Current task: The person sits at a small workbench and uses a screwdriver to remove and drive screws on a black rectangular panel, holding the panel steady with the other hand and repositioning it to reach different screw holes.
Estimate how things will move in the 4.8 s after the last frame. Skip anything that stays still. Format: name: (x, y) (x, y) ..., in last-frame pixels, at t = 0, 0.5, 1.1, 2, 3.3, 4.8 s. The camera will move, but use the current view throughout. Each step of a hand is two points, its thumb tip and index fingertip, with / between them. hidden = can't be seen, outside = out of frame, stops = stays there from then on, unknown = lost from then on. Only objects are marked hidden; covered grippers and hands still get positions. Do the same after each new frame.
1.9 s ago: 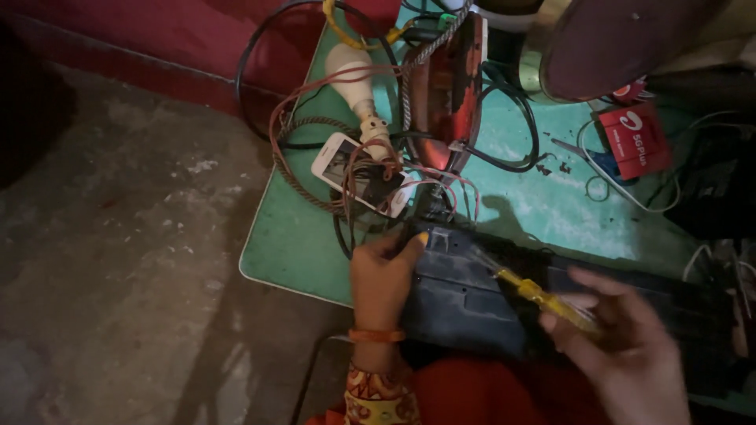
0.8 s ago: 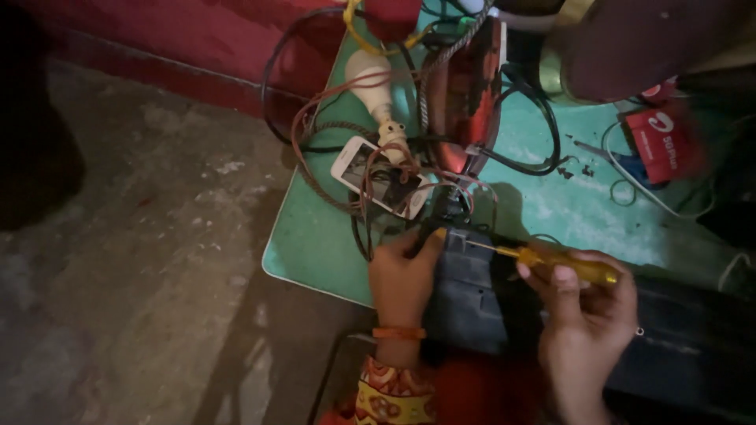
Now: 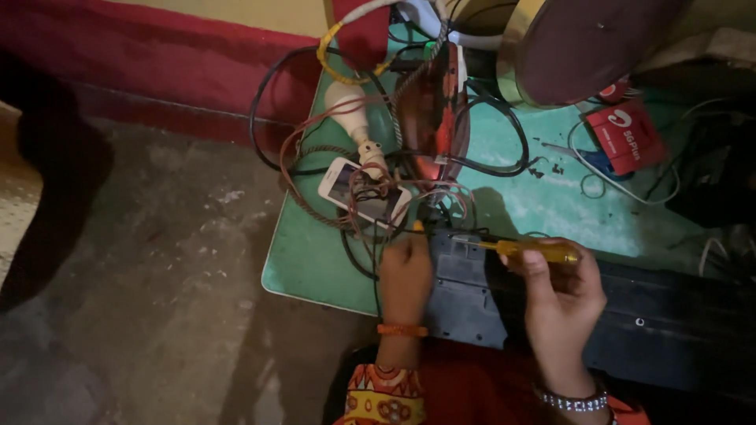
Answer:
yellow-handled screwdriver: (517, 248) (507, 248) (496, 248) (498, 249) (489, 251) (487, 256)
right hand: (530, 251)/(539, 238) (514, 254)/(525, 236) (501, 255)/(510, 236) (505, 254)/(516, 233) (494, 257)/(507, 237) (496, 262)/(503, 241)

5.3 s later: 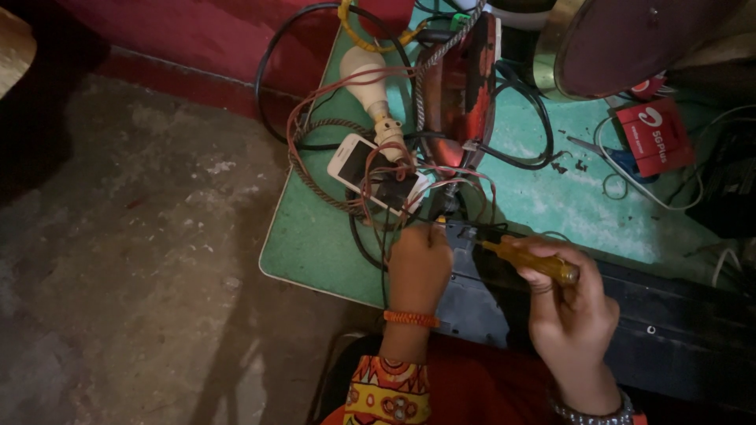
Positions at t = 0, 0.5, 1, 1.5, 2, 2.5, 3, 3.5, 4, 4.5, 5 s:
yellow-handled screwdriver: (520, 256) (521, 258) (515, 255) (520, 256) (518, 254) (518, 255) (513, 251) (527, 251) (526, 280) (520, 278) (519, 275)
left hand: (440, 226)/(441, 245) (440, 224)/(441, 244) (439, 226)/(439, 243) (439, 225)/(440, 244) (439, 226)/(440, 241) (439, 225)/(440, 244) (441, 225)/(440, 240) (441, 222)/(442, 240) (443, 225)/(440, 236) (442, 227)/(441, 228) (440, 228)/(440, 235)
right hand: (527, 264)/(537, 243) (527, 266)/(536, 245) (524, 264)/(532, 239) (524, 264)/(533, 242) (524, 263)/(533, 241) (525, 263)/(532, 242) (510, 260)/(527, 238) (515, 261)/(539, 251) (540, 308)/(544, 285) (535, 300)/(535, 282) (534, 297)/(532, 279)

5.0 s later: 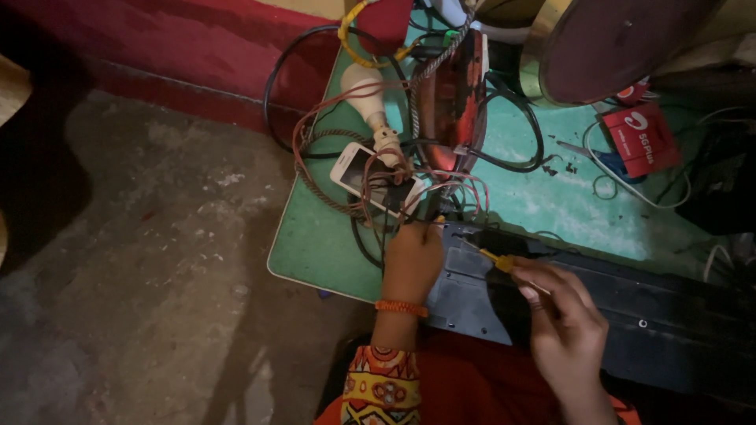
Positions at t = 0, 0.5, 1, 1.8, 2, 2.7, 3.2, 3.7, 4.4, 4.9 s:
yellow-handled screwdriver: (508, 266) (496, 252) (488, 241) (479, 214) (484, 223) (488, 224) (476, 225) (475, 230) (481, 229) (558, 240)
right hand: (523, 287)/(519, 269) (541, 291)/(510, 251) (529, 284)/(487, 232) (482, 213)/(500, 201) (487, 235)/(481, 220) (495, 229)/(525, 214) (492, 256)/(507, 239) (509, 254)/(481, 232) (496, 244)/(493, 220) (566, 253)/(569, 236)

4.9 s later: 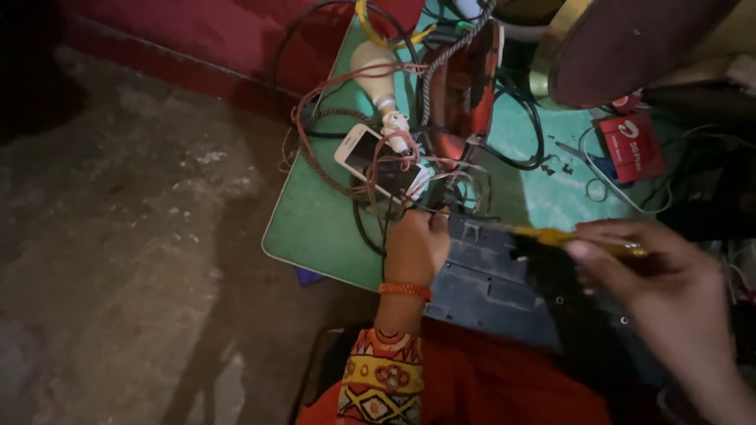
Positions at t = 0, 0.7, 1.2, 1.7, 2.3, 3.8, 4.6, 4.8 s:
yellow-handled screwdriver: (565, 238) (537, 257) (523, 251) (521, 249) (508, 230) (498, 244) (471, 220) (468, 219)
right hand: (573, 251)/(575, 236) (545, 264)/(564, 251) (528, 258)/(544, 246) (525, 256)/(542, 244) (525, 239)/(517, 217) (508, 262)/(500, 239) (494, 244)/(486, 229) (487, 246)/(476, 231)

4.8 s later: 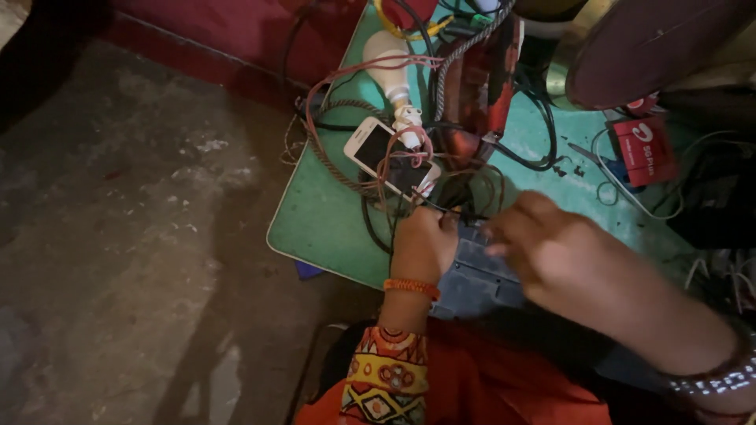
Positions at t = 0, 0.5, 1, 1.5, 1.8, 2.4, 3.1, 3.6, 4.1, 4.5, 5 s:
yellow-handled screwdriver: (487, 222) (513, 220) (505, 226) (517, 221) (506, 227) (508, 226) (505, 225) (490, 216) (488, 215) (489, 217) (499, 216)
right hand: (505, 250)/(494, 234) (534, 215)/(569, 219) (510, 239)/(521, 222) (532, 204)/(577, 214) (522, 250)/(523, 220) (503, 234)/(521, 218) (500, 241)/(508, 206) (484, 230)/(507, 213) (490, 235)/(513, 214) (497, 239)/(492, 213) (494, 237)/(495, 207)

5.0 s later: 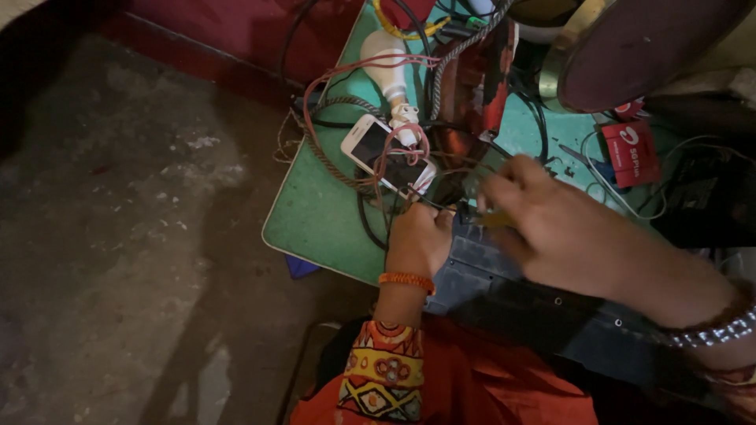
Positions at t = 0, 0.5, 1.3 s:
right hand: (491, 240)/(492, 211) (490, 223)/(533, 224) (485, 248)/(504, 226)

